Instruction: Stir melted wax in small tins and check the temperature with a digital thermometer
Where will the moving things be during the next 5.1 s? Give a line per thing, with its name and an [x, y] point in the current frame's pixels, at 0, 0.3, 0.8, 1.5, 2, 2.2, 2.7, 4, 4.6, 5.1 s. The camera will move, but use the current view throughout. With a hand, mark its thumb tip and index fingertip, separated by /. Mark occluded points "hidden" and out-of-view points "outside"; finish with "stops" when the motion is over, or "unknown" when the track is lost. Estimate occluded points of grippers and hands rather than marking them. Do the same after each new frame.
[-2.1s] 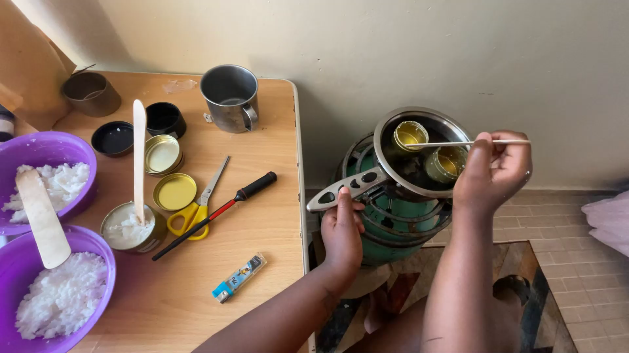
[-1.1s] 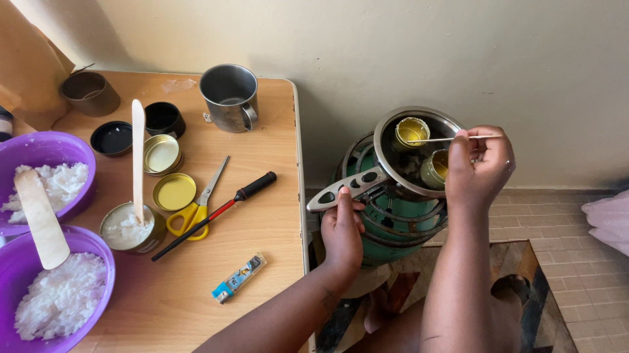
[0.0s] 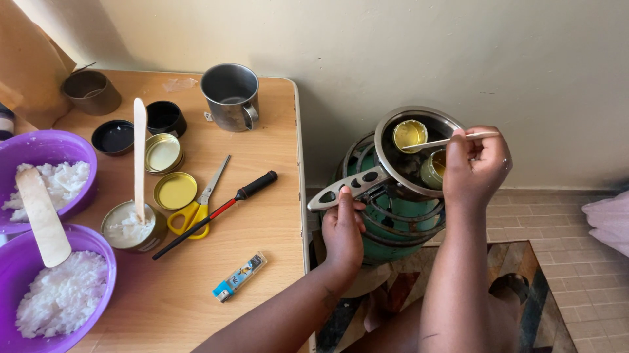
flat wooden stirring stick: [451, 141] [454, 144] [457, 145] [454, 145] [448, 137] [447, 136] [460, 138] [503, 152] [472, 150] [464, 146]
small gold tin of melted wax: [410, 136] [410, 139] [414, 140] [410, 150] [401, 147] [401, 144] [403, 133] [430, 137] stops
small gold tin of melted wax: [433, 169] [433, 169] [433, 169] [433, 169] [433, 169] [433, 169] [433, 169] [439, 171] [431, 170] [419, 163]
right hand: [460, 137]/[459, 140] [467, 138]/[465, 142] [469, 140]/[468, 145] [470, 134]/[469, 141] [464, 131]/[461, 137] [464, 132]/[461, 134] [479, 133]/[478, 139] [523, 135]/[525, 149] [484, 134]/[484, 150] [476, 134]/[474, 142]

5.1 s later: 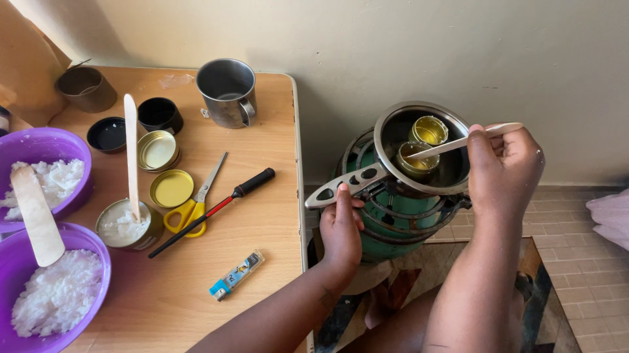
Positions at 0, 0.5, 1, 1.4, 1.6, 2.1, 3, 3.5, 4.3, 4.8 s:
flat wooden stirring stick: [465, 142] [459, 140] [454, 136] [457, 133] [473, 133] [466, 140] [476, 136] [458, 133] [556, 176] [506, 179]
small gold tin of melted wax: [418, 160] [414, 159] [408, 148] [411, 147] [413, 154] [415, 157] [411, 130] [414, 140] [413, 151] [410, 153]
right hand: [477, 129]/[476, 138] [470, 128]/[471, 139] [459, 128]/[460, 135] [470, 123]/[471, 129] [492, 122]/[493, 129] [482, 126]/[481, 134] [498, 129]/[500, 133] [471, 126]/[470, 131] [612, 199]/[599, 179] [548, 183]/[553, 178]

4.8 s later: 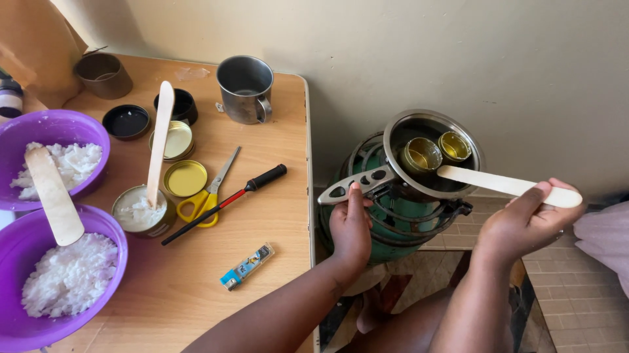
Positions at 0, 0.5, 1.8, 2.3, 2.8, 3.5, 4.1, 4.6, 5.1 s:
flat wooden stirring stick: [509, 185] [494, 188] [449, 177] [464, 182] [480, 163] [456, 165] [463, 163] [468, 166] [433, 163]
small gold tin of melted wax: [421, 157] [420, 157] [422, 135] [436, 137] stops
right hand: [548, 191]/[553, 187] [530, 189]/[534, 187] [473, 192]/[480, 184] [496, 199]/[498, 193] [499, 194]/[505, 183] [477, 193]/[478, 185] [484, 192]/[487, 184] [495, 193]/[501, 187] [460, 198]/[468, 188]

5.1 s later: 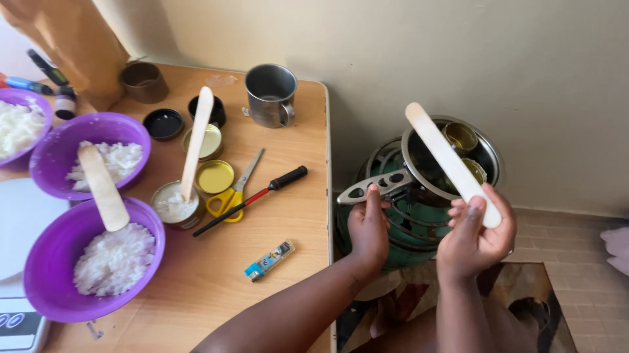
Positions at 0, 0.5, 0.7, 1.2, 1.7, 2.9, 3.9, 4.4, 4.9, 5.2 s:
flat wooden stirring stick: [453, 165] [317, 232] [313, 234] [314, 232] [544, 97] [497, 160] [472, 156] stops
right hand: [480, 200]/[488, 190] [342, 254]/[336, 238] [338, 253]/[334, 239] [338, 251]/[332, 238] [598, 146]/[577, 178] [525, 159]/[518, 154] [493, 153]/[487, 149] stops

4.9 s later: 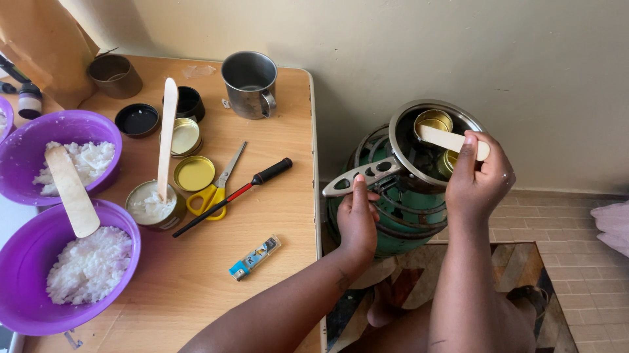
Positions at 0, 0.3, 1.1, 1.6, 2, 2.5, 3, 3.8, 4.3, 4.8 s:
small gold tin of melted wax: [432, 126] [432, 127] [425, 134] [423, 137] [422, 139] [424, 137] [419, 133] stops
right hand: [474, 138]/[469, 134] [475, 139]/[470, 133] [480, 143]/[470, 139] [481, 145]/[471, 142] [482, 148]/[471, 146] [486, 146]/[476, 140] [497, 144]/[488, 140] [492, 146]/[483, 141] [474, 144]/[463, 142] [467, 142]/[457, 139]

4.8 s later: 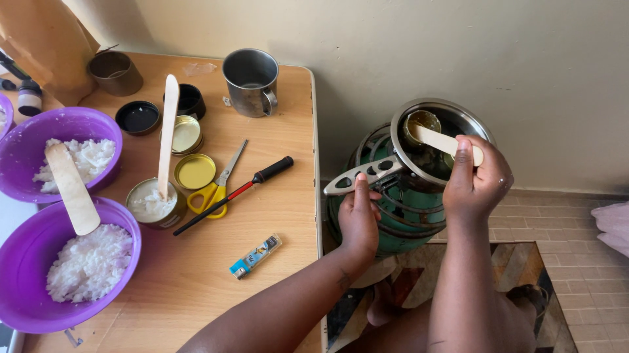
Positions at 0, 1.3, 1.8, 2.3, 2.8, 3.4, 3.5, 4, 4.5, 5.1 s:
flat wooden stirring stick: [447, 144] [469, 141] [472, 143] [540, 116] [555, 146] [511, 152] [504, 151] [506, 155] [487, 156] [478, 150]
small gold tin of melted wax: [422, 129] [426, 133] [427, 135] [430, 136] [430, 136] [431, 136] [430, 136] [429, 136] [428, 136] [424, 147]
right hand: [469, 141]/[460, 137] [499, 144]/[489, 137] [503, 147]/[493, 141] [589, 160]/[576, 136] [603, 172]/[590, 167] [553, 154]/[546, 160] [544, 151]/[538, 159] [547, 157]/[540, 163] [517, 156]/[516, 160] [502, 148]/[502, 151]

